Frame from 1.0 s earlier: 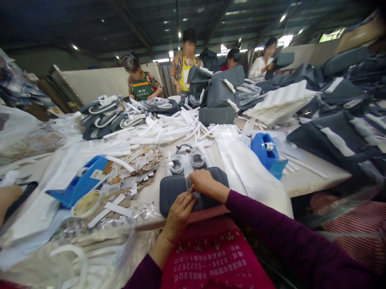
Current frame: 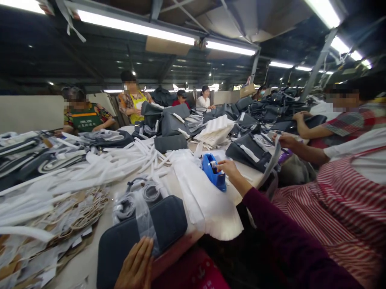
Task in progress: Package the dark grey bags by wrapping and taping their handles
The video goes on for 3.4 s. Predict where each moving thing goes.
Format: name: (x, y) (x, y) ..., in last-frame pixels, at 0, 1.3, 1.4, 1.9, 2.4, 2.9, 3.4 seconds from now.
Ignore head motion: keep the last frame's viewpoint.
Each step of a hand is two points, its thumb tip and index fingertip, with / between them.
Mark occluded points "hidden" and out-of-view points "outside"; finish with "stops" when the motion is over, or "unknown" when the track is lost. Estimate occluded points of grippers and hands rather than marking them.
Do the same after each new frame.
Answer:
left hand: (149, 257)/(154, 241) (148, 261)/(146, 243) (149, 261)/(147, 242) (149, 261)/(153, 250) (145, 264)/(151, 243) (108, 254)/(101, 240) (108, 251)/(98, 244)
right hand: (216, 167)/(218, 166) (143, 233)/(142, 233) (142, 234)/(142, 234) (135, 244)/(137, 251) (147, 186)/(148, 183) (163, 197)/(169, 191) (158, 199)/(163, 198)

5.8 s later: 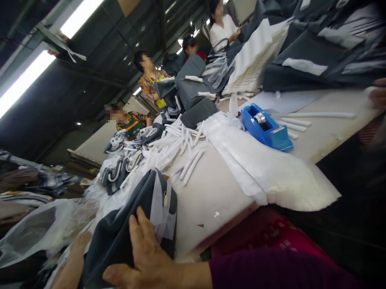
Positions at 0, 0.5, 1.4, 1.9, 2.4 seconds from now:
dark grey bag with wrapped handles: (133, 229) (129, 232) (196, 222) (198, 215) (206, 194)
right hand: (92, 287)/(132, 216) outside/(120, 223) (212, 204)/(212, 188) (212, 199)/(212, 182) (224, 185)/(224, 174)

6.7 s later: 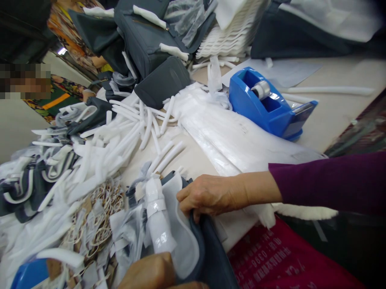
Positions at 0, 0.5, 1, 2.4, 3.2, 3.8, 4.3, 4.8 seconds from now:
dark grey bag with wrapped handles: (184, 241) (178, 251) (183, 259) (186, 254) (189, 250) (196, 249) (180, 252) (167, 232)
right hand: (195, 216)/(199, 220) (192, 227)/(183, 225) (178, 220)/(184, 212) unknown

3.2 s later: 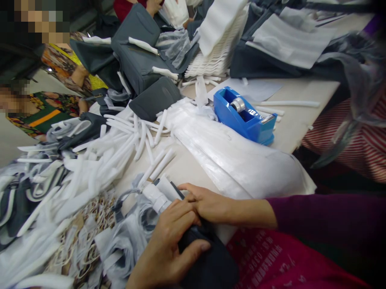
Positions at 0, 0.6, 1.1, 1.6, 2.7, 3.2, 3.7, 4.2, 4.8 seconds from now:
dark grey bag with wrapped handles: (184, 249) (191, 248) (176, 255) (164, 239) hidden hidden (160, 218) (171, 261) (175, 231)
white foam strip: hidden hidden hidden hidden (88, 191) (68, 203) (58, 197) (164, 125) (220, 232)
left hand: (209, 245)/(204, 236) (196, 211)/(203, 212) (196, 212)/(195, 216) (195, 210)/(191, 217) unknown
right hand: (188, 209)/(175, 191) (215, 238)/(202, 219) (202, 246)/(196, 226) (204, 222)/(198, 221) (139, 170)/(128, 168) (73, 217)/(64, 215) (47, 190)/(38, 191) (114, 93)/(117, 83) (179, 201)/(177, 187)

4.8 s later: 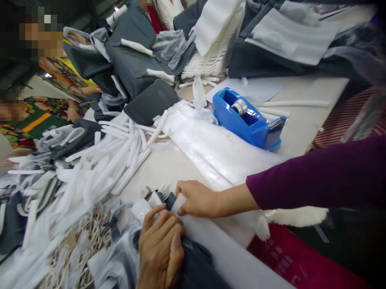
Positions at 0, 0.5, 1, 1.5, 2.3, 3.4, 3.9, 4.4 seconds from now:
dark grey bag with wrapped handles: (175, 261) (183, 275) (184, 288) (186, 288) outside (195, 284) (156, 236) hidden
white foam strip: (226, 250) (225, 243) (221, 250) (217, 248) (198, 230) (214, 246) hidden hidden
left hand: (174, 233)/(186, 245) (183, 231)/(194, 240) (179, 233)/(188, 243) (186, 231)/(196, 236) (181, 235)/(197, 218) (197, 223)/(196, 237) (204, 234)/(198, 223) outside/(54, 258)
right hand: (179, 217)/(176, 199) (192, 203)/(174, 193) (227, 272)/(214, 278) (244, 267)/(218, 270) (212, 263)/(218, 267) (227, 286)/(208, 256) unknown

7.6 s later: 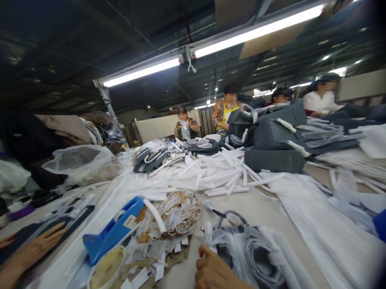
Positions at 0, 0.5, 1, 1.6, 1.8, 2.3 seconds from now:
dark grey bag with wrapped handles: (247, 265) hidden hidden outside outside outside
white foam strip: (187, 175) (189, 169) (164, 169) outside outside outside

